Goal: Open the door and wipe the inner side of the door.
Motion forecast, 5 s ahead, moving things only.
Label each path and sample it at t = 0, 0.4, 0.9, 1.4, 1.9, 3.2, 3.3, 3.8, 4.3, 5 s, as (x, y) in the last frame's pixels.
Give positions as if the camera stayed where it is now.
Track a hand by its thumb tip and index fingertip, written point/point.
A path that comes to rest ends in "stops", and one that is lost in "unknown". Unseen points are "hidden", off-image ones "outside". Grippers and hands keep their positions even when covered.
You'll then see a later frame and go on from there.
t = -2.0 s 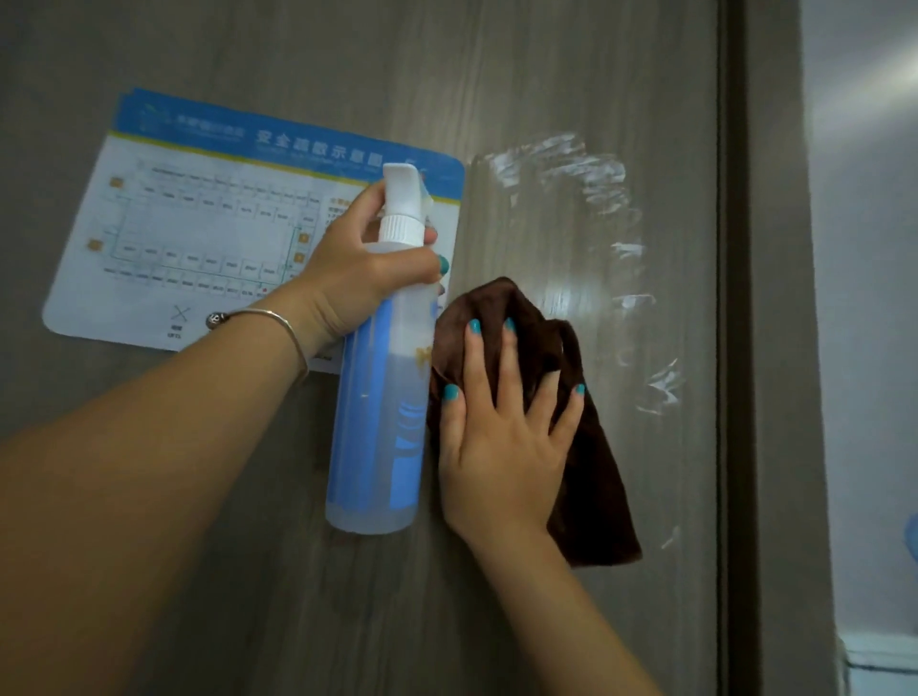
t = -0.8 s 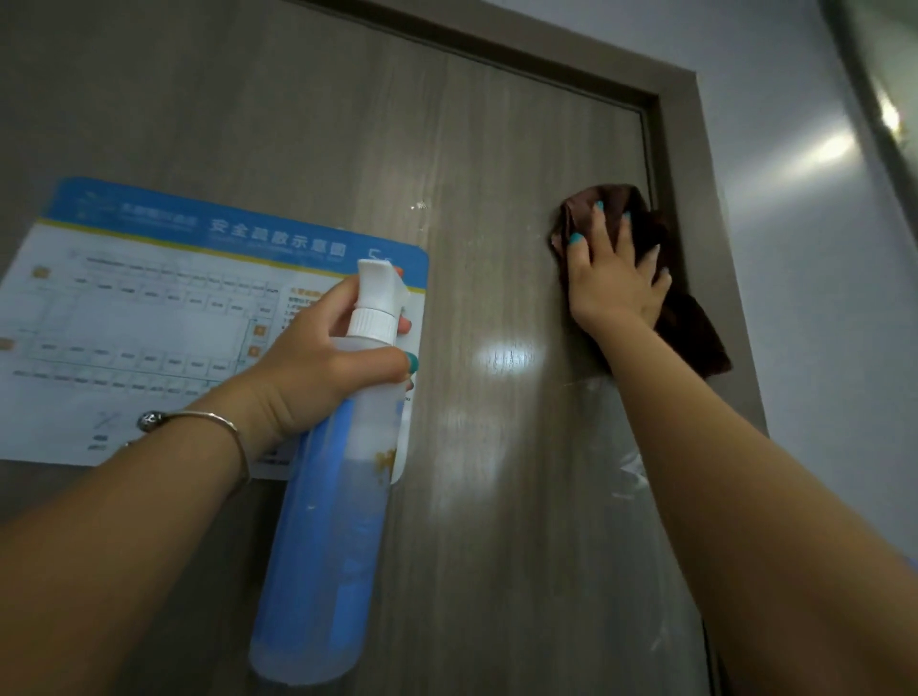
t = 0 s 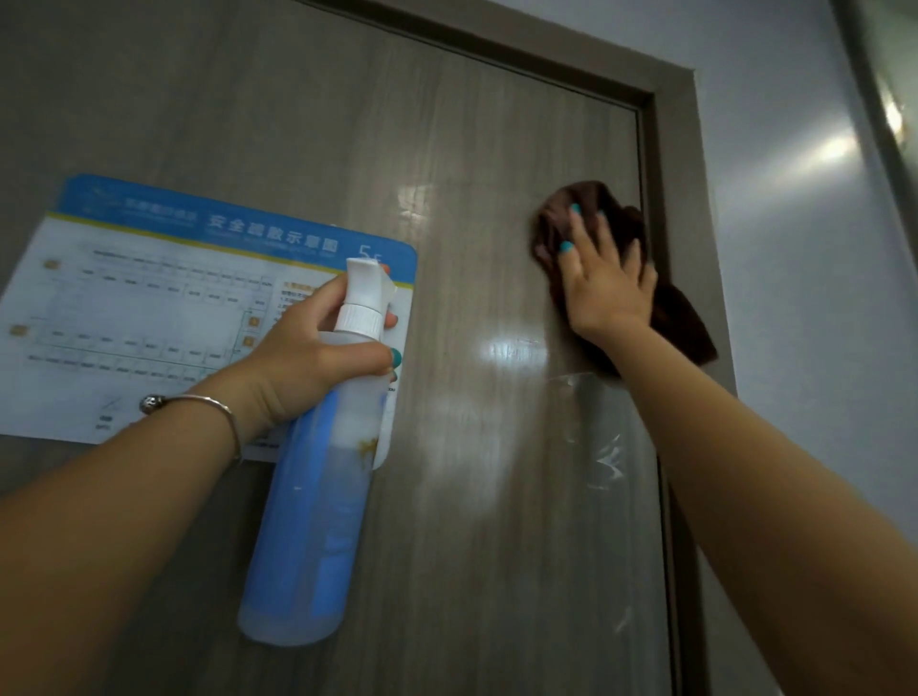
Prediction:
spray bottle with blue label: (327, 459) (268, 402) (268, 404) (267, 422) (285, 469) (324, 473) (325, 473) (352, 470) (352, 468) (348, 478)
dark brown cleaning cloth: (617, 277) (565, 268) (455, 211) (483, 443) (505, 335) (528, 554) (540, 500) (592, 285) (613, 428) (626, 471)
left hand: (393, 360)/(400, 275) (340, 306)/(347, 240) (333, 305)/(346, 244) (333, 325)/(343, 254) (362, 377)/(369, 297) (404, 384)/(407, 299) (404, 382)/(406, 301) (423, 382)/(418, 314) (420, 382)/(421, 302) (417, 385)/(418, 295)
right hand: (568, 247)/(576, 209) (509, 240)/(519, 198) (389, 203)/(380, 158) (408, 437)/(413, 372) (439, 322)/(440, 274) (456, 534)/(462, 464) (470, 479)/(478, 413) (544, 270)/(543, 227) (557, 409)/(562, 352) (575, 436)/(589, 378)

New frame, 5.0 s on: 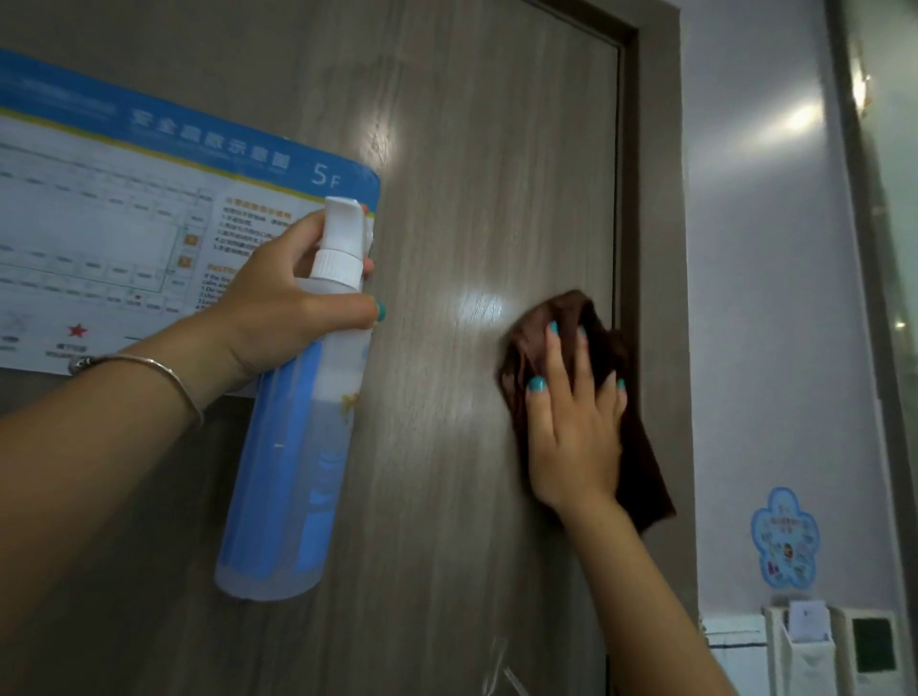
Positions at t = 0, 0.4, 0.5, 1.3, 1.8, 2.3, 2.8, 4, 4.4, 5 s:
spray bottle with blue label: (301, 409) (297, 404) (294, 412) (285, 407) (188, 330) (190, 313) (197, 320) stops
dark brown cleaning cloth: (582, 410) (589, 227) (591, 203) (457, 552) (424, 455) (455, 192) (354, 90) (474, 211) (589, 280) (448, 274)
left hand: (377, 313)/(380, 221) (378, 317)/(381, 229) (375, 318)/(383, 228) (371, 311)/(384, 219) (293, 236)/(302, 158) (269, 205)/(296, 138) (266, 208)/(281, 132) (261, 212)/(288, 121) (252, 207)/(284, 124) (260, 216)/(290, 125)
right hand: (536, 377)/(553, 321) (554, 200)/(563, 157) (556, 177)/(564, 135) (376, 545)/(396, 462) (343, 448)/(347, 379) (393, 148)/(397, 98) (280, 53)/(277, 3) (411, 175)/(408, 121) (546, 220)/(568, 185) (381, 227)/(401, 170)

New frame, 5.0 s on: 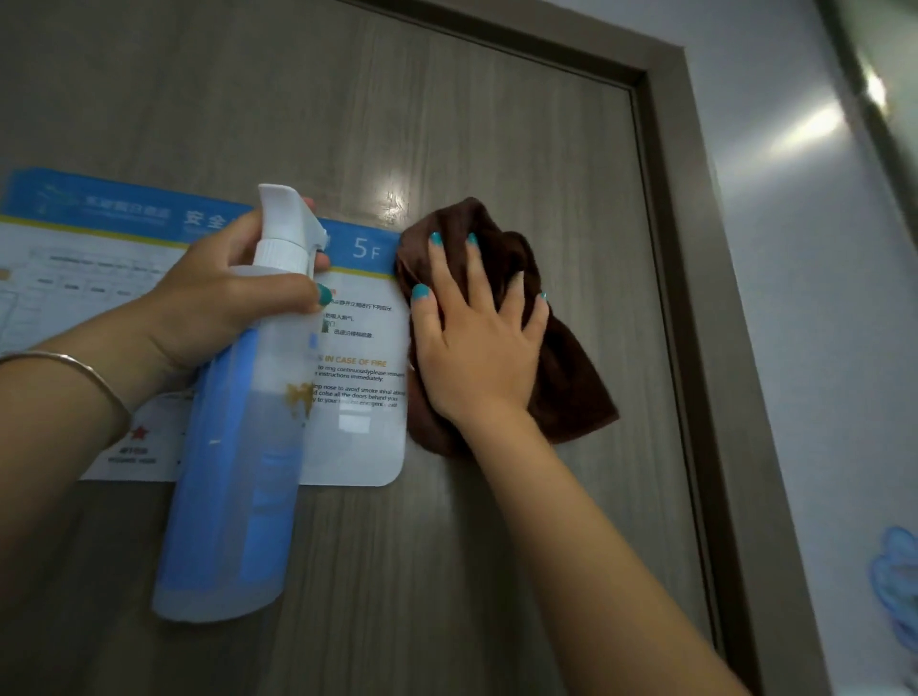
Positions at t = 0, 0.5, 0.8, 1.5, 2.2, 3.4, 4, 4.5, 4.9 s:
spray bottle with blue label: (251, 413) (251, 412) (258, 407) (271, 462) outside outside outside outside outside
dark brown cleaning cloth: (495, 330) (651, 378) (496, 434) (645, 514) (670, 542) (664, 545) outside (638, 611) outside
left hand: (316, 301)/(335, 209) (319, 300)/(333, 216) (324, 300)/(333, 217) (343, 363)/(333, 261) (392, 687)/(389, 557) outside outside outside outside
right hand: (424, 292)/(439, 234) (591, 328)/(606, 281) (420, 384)/(450, 322) (595, 449)/(626, 397) (609, 520)/(614, 454) (605, 540)/(609, 469) outside (564, 599)/(578, 521) outside

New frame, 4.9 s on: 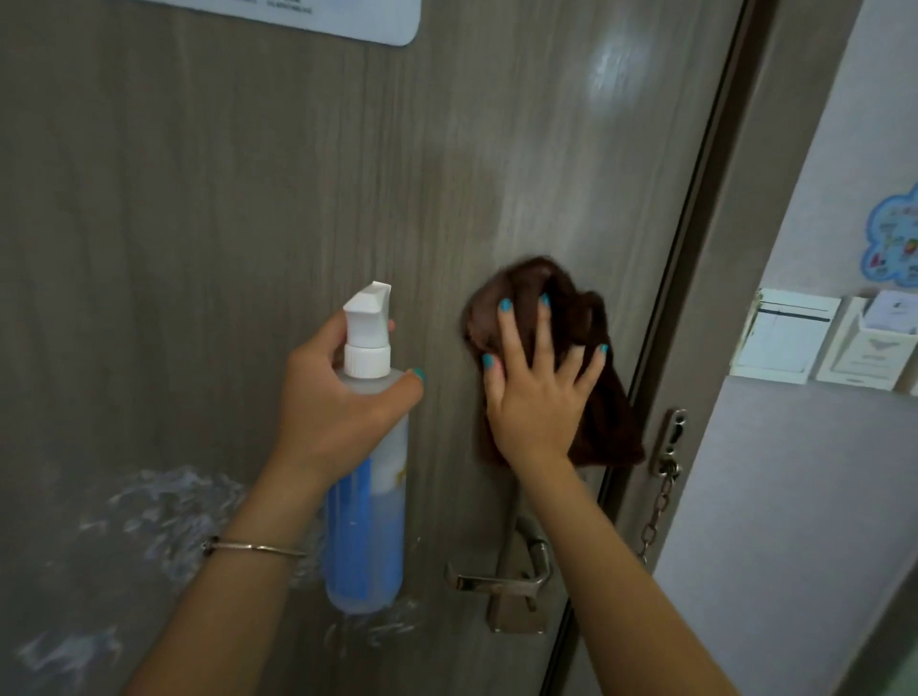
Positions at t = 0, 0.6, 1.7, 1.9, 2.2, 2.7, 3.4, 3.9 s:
spray bottle with blue label: (367, 459) (362, 443) (104, 628) outside outside outside outside outside
dark brown cleaning cloth: (549, 366) (576, 228) (453, 351) (478, 357) (426, 371) (341, 372) (356, 443) (356, 448)
left hand: (418, 372)/(399, 325) (402, 357)/(374, 329) (169, 458)/(104, 388) (37, 484)/outside outside outside outside/(84, 643) outside/(98, 624)
right hand: (492, 352)/(512, 302) (514, 223)/(535, 169) (383, 335)/(411, 282) (429, 338)/(461, 294) (386, 328)/(435, 303) (317, 350)/(342, 317) (311, 423)/(333, 380) (298, 421)/(318, 378)

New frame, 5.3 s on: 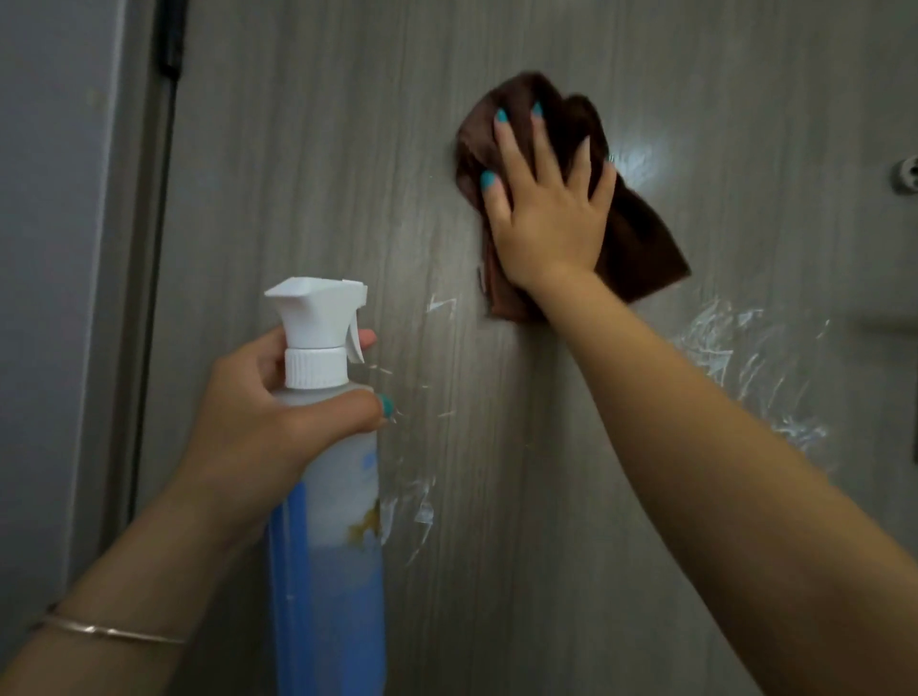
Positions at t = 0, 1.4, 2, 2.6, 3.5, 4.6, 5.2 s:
spray bottle with blue label: (326, 502) (358, 564) (176, 562) (105, 542) (22, 596) outside (104, 528)
dark brown cleaning cloth: (559, 204) (514, 261) (446, 466) (414, 255) (320, 154) (269, 184) (331, 319)
left hand: (381, 418)/(380, 336) (412, 437)/(372, 357) (242, 455)/(239, 368) (176, 429)/(160, 361) (135, 497)/(90, 455) (48, 547)/outside (201, 423)/(173, 382)
right hand: (493, 179)/(510, 117) (443, 239)/(459, 181) (371, 445)/(374, 388) (339, 235)/(356, 175) (238, 126)/(258, 66) (182, 160)/(196, 97) (252, 307)/(254, 250)

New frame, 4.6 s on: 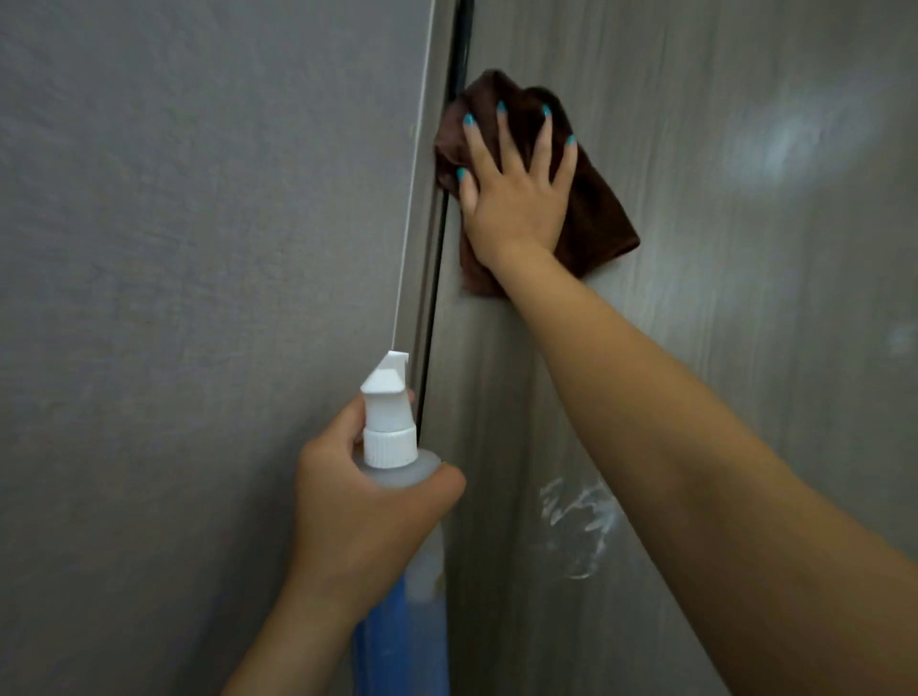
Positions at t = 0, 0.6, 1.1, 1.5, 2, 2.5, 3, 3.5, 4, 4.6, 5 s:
spray bottle with blue label: (399, 545) (476, 460) (517, 384) (489, 367) (470, 398) (456, 443) (456, 458) (430, 493) (442, 554) outside outside
dark brown cleaning cloth: (525, 187) (573, 306) (679, 228) outside (639, 258) (517, 301) (855, 360) (553, 368) (642, 380) (813, 529) (815, 531)
left hand: (462, 466)/(431, 426) (530, 387)/(513, 352) (572, 320)/(544, 272) (545, 304)/(526, 260) (513, 323)/(487, 286) (514, 375)/(476, 316) (510, 376)/(475, 315) (478, 413)/(454, 367) (492, 465)/(468, 395) (602, 633)/(583, 557) (648, 672)/(616, 604)
right hand: (464, 172)/(476, 118) (511, 295)/(512, 246) (623, 226)/(620, 182) (831, 209)/(869, 145) (565, 239)/(587, 187) (472, 297)/(471, 253) (770, 327)/(796, 270) (486, 346)/(499, 297) (585, 365)/(582, 323) (750, 489)/(778, 441) (747, 491)/(780, 444)

